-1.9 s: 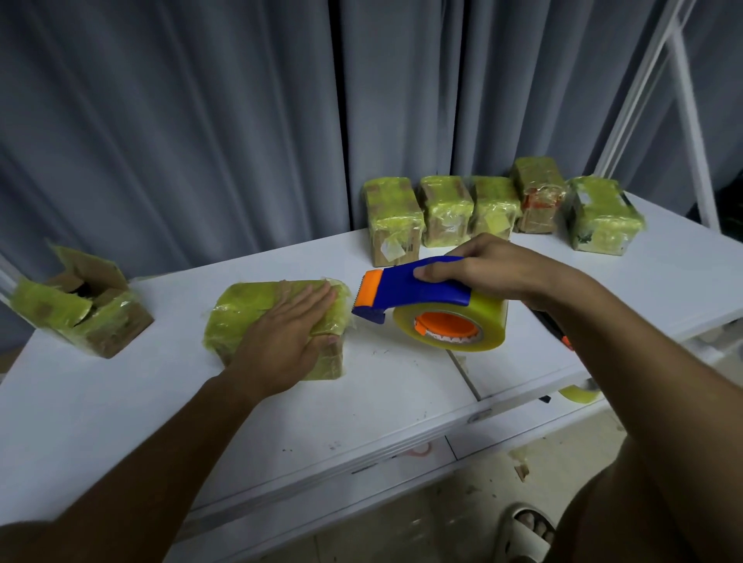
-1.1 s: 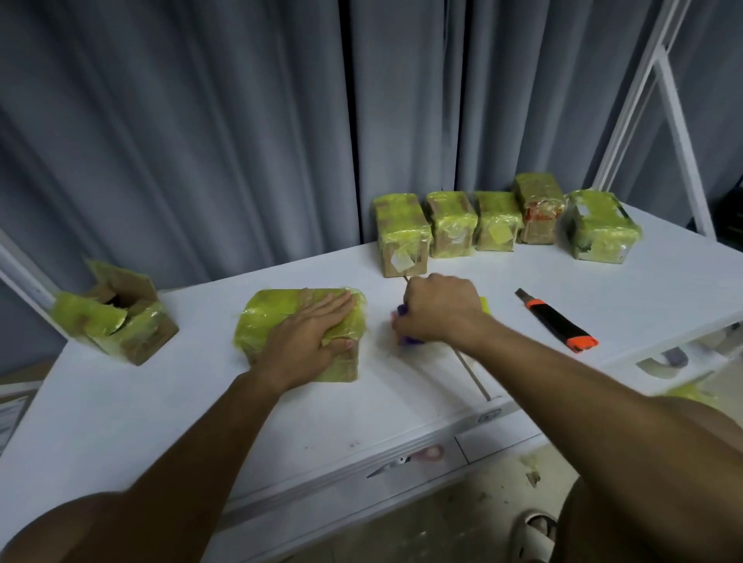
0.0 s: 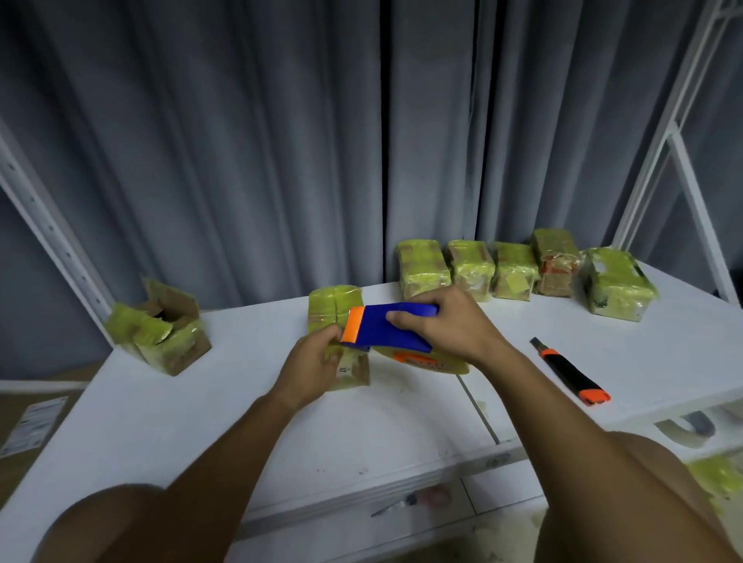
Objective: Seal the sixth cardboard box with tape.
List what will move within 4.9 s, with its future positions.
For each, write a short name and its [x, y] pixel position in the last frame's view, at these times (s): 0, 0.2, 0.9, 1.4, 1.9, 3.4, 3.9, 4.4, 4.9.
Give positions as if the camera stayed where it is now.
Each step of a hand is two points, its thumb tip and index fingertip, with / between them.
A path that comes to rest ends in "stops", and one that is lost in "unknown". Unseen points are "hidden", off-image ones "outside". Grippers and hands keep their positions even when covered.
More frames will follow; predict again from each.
blue and orange tape dispenser: [404, 334] [396, 334] [372, 330] [371, 329] [376, 330] [414, 333] [416, 332] [415, 334] [420, 337]
left hand: [336, 357]/[350, 345] [339, 347]/[351, 330] [316, 321]/[334, 322] [324, 342]/[338, 337] [318, 330]/[331, 325] [304, 350]/[308, 348] [317, 340]/[302, 343] [329, 363]/[333, 343] [314, 349]/[321, 339]
right hand: [388, 310]/[400, 320] [386, 308]/[390, 315] [370, 309]/[368, 308] [376, 308]/[368, 308] [374, 306]/[371, 308] [400, 312]/[402, 316] [401, 310]/[404, 313] [401, 311]/[406, 316] [410, 313]/[415, 321]

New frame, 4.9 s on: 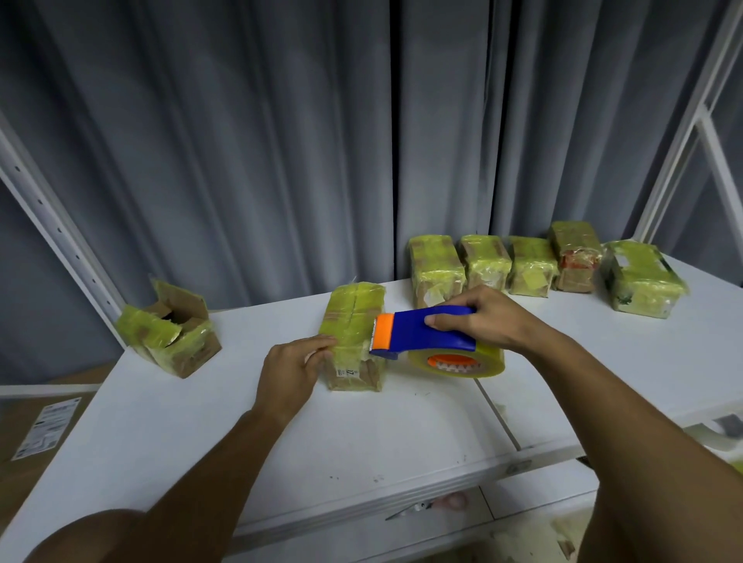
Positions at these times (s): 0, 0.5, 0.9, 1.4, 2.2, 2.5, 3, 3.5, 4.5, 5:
blue and orange tape dispenser: [437, 339] [443, 342] [431, 347] [444, 351] [418, 345] [438, 365] [429, 356] [434, 345] [449, 343] [440, 344]
cardboard box covered in yellow tape: [353, 337] [352, 337] [351, 331] [352, 330] [351, 330] [357, 328] [355, 329] [353, 335] [353, 344] [377, 348]
left hand: [326, 351]/[332, 341] [327, 349]/[335, 341] [362, 350]/[365, 322] [356, 346]/[363, 331] [357, 349]/[367, 334] [361, 350]/[372, 336] [377, 345]/[368, 340] [357, 356]/[356, 332] [378, 364]/[365, 347] [367, 364]/[372, 344]
right hand: [426, 314]/[431, 323] [439, 320]/[438, 322] [420, 322]/[419, 313] [439, 331]/[438, 331] [397, 327]/[416, 316] [416, 338]/[433, 330] [412, 332]/[429, 332] [411, 325]/[423, 330] [434, 315]/[432, 319] [430, 315]/[428, 322]

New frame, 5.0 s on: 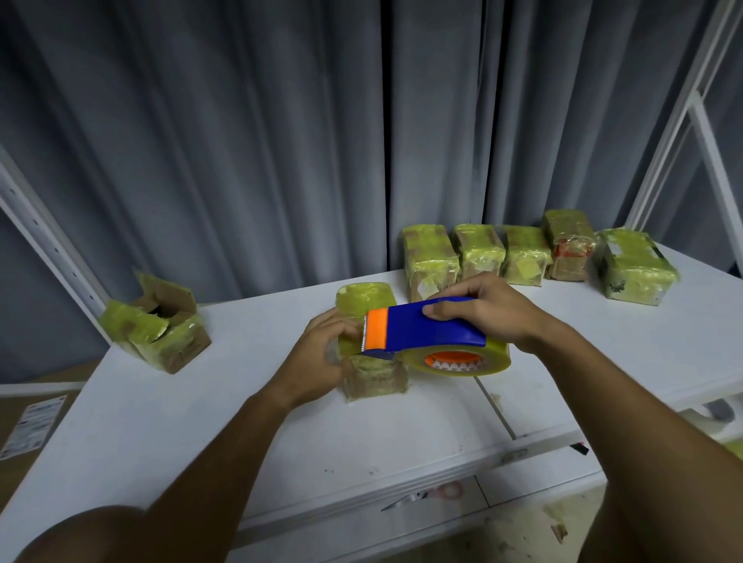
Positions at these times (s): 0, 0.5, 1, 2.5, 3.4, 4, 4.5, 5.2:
blue and orange tape dispenser: [435, 334] [420, 329] [420, 333] [452, 342] [473, 339] [475, 338] [470, 350] [447, 344]
cardboard box covered in yellow tape: [370, 340] [369, 343] [369, 343] [372, 333] [371, 330] [371, 324] stops
left hand: [361, 356]/[366, 335] [363, 340]/[377, 329] [357, 334]/[366, 339] [354, 343]/[345, 336] [351, 351]/[351, 339] [387, 347]/[390, 334] [391, 346]/[396, 333] [391, 346]/[398, 336]
right hand: [425, 305]/[423, 312] [418, 297]/[410, 301] [416, 306]/[408, 308] [441, 311]/[438, 317] [465, 311]/[461, 318] [467, 315]/[463, 321] [453, 337]/[453, 335] [431, 325]/[444, 334]

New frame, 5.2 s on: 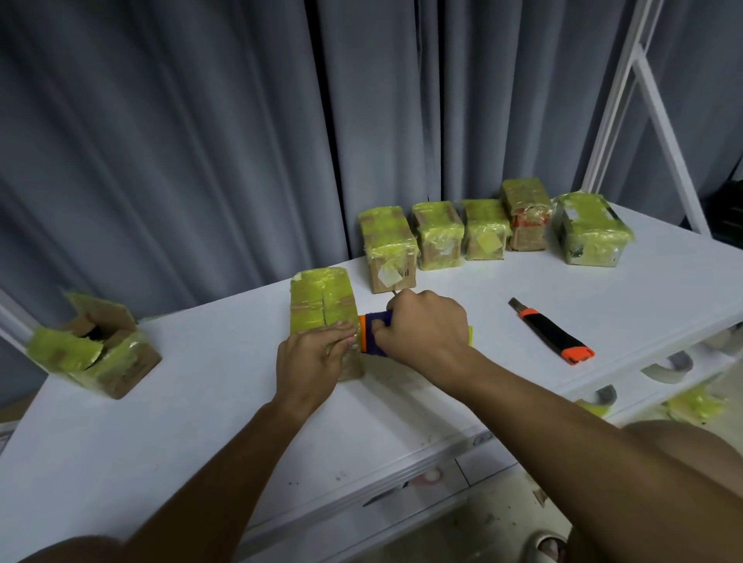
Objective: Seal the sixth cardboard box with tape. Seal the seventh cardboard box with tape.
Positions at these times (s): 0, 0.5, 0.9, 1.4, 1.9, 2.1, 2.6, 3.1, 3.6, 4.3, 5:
blue and orange tape dispenser: [404, 333] [429, 334] [395, 324] [400, 310] [413, 280] [407, 274] [396, 266] [369, 268] [292, 315] [199, 357] [186, 361]
cardboard box covered in yellow tape: [324, 322] [337, 314] [328, 316] [329, 312] [311, 277] [322, 276] [332, 257] stops
cardboard box with yellow-taped flaps: [98, 349] [98, 349] [98, 349] [98, 349] [98, 349] [98, 349] [98, 349] [98, 349] [98, 349] [92, 342] [109, 337]
left hand: [348, 342]/[354, 330] [354, 350]/[363, 340] [347, 338]/[351, 327] [366, 328]/[344, 320] [341, 291]/[327, 278] [353, 280]/[340, 271] [366, 269]/[350, 258] [335, 275]/[336, 270] [252, 332]/[245, 315] [142, 355]/[130, 365] [139, 366]/[131, 347]
right hand: [385, 315]/[400, 323] [389, 313]/[400, 320] [381, 302]/[398, 307] [387, 290]/[403, 292] [405, 262]/[419, 267] [391, 256]/[410, 259] [378, 250]/[399, 252] [348, 251]/[372, 252] [269, 302]/[293, 294] [173, 343]/[198, 325] [159, 347]/[185, 332]

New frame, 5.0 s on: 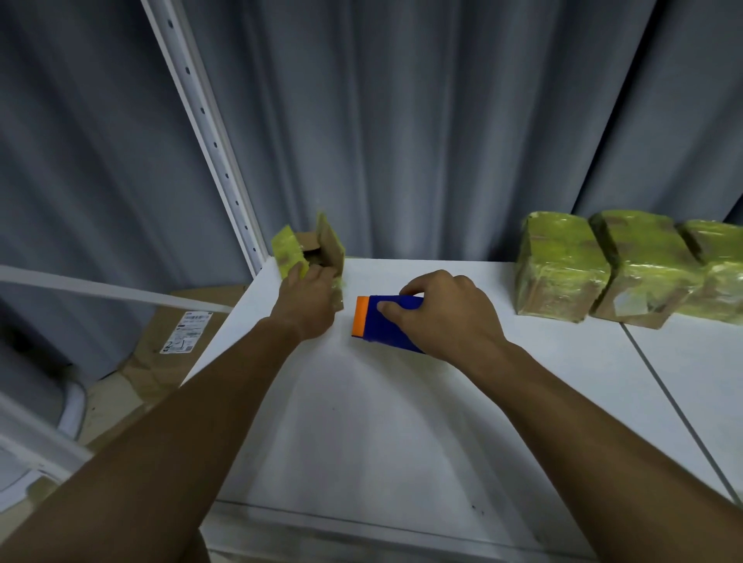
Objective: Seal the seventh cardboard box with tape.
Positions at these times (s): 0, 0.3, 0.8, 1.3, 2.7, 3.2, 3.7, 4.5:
blue and orange tape dispenser: [399, 323] [441, 336] [549, 358] [574, 358] [587, 355] [574, 353] [553, 347] [559, 347]
cardboard box with yellow-taped flaps: [312, 265] [344, 278] [440, 318] [457, 324] [457, 370] [476, 384] [486, 395] [486, 395]
left hand: [336, 303]/[333, 282] [371, 314]/[364, 310] [458, 352]/[461, 330] [501, 328]/[466, 299] [448, 361]/[481, 336] [457, 347]/[464, 349] [475, 339]/[486, 335] [486, 342]/[496, 326]
right hand: [384, 300]/[403, 291] [425, 310]/[442, 302] [535, 330]/[551, 326] [559, 327]/[578, 317] [566, 308]/[575, 311] [550, 302]/[557, 307] [530, 302]/[536, 303] [537, 306]/[541, 304]

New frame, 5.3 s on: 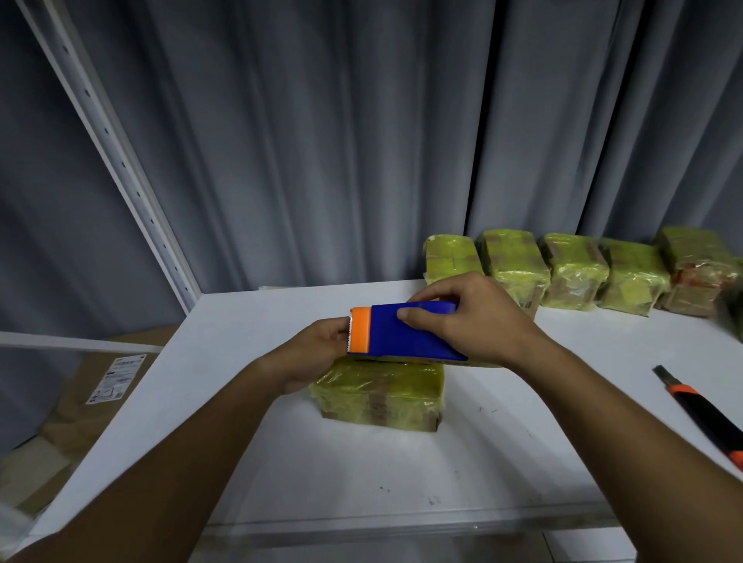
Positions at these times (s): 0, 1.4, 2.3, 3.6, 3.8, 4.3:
blue and orange tape dispenser: [420, 333] [451, 350] [442, 352] [435, 346] [431, 348] [427, 351]
left hand: [371, 339]/[380, 329] [345, 343]/[355, 344] [351, 341]/[346, 355] [337, 339]/[329, 348] [340, 347]/[332, 357] [343, 357]/[314, 341]
right hand: [401, 305]/[407, 302] [436, 300]/[444, 319] [418, 302]/[440, 327] [402, 300]/[430, 324] [396, 305]/[428, 327] [387, 308]/[420, 325]

